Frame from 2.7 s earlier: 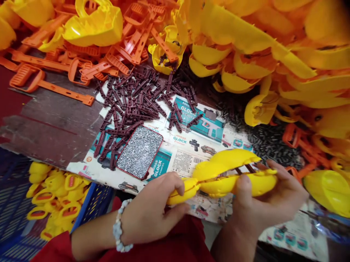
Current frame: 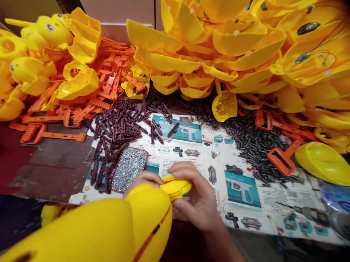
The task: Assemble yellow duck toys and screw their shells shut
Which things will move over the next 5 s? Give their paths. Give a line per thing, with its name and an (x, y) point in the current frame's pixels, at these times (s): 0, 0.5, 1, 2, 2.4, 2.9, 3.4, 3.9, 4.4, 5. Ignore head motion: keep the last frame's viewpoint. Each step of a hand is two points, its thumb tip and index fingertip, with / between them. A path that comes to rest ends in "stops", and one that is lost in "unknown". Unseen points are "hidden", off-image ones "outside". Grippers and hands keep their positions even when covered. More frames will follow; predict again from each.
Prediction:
yellow duck toy with loop handle: (129, 222) (182, 245) (180, 241) (187, 180) (182, 181) (180, 183) (179, 183) (186, 189) (186, 189) (194, 167)
right hand: (178, 193)/(176, 175) (181, 179)/(181, 178) (190, 161)/(183, 179) (196, 186)/(203, 165) (172, 190)/(173, 168) (172, 195)/(175, 169) (172, 194)/(171, 171) (188, 188)/(188, 170) (194, 188)/(188, 176) (171, 197)/(176, 188)

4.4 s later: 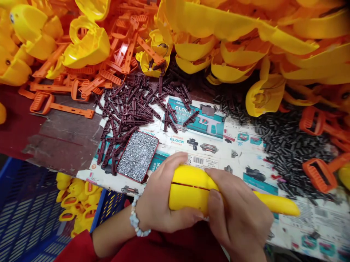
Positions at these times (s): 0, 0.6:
yellow duck toy with loop handle: (205, 191) (221, 167)
left hand: (204, 220)/(190, 162) (165, 165)/(172, 148)
right hand: (215, 191)/(208, 175) (187, 198)/(190, 185)

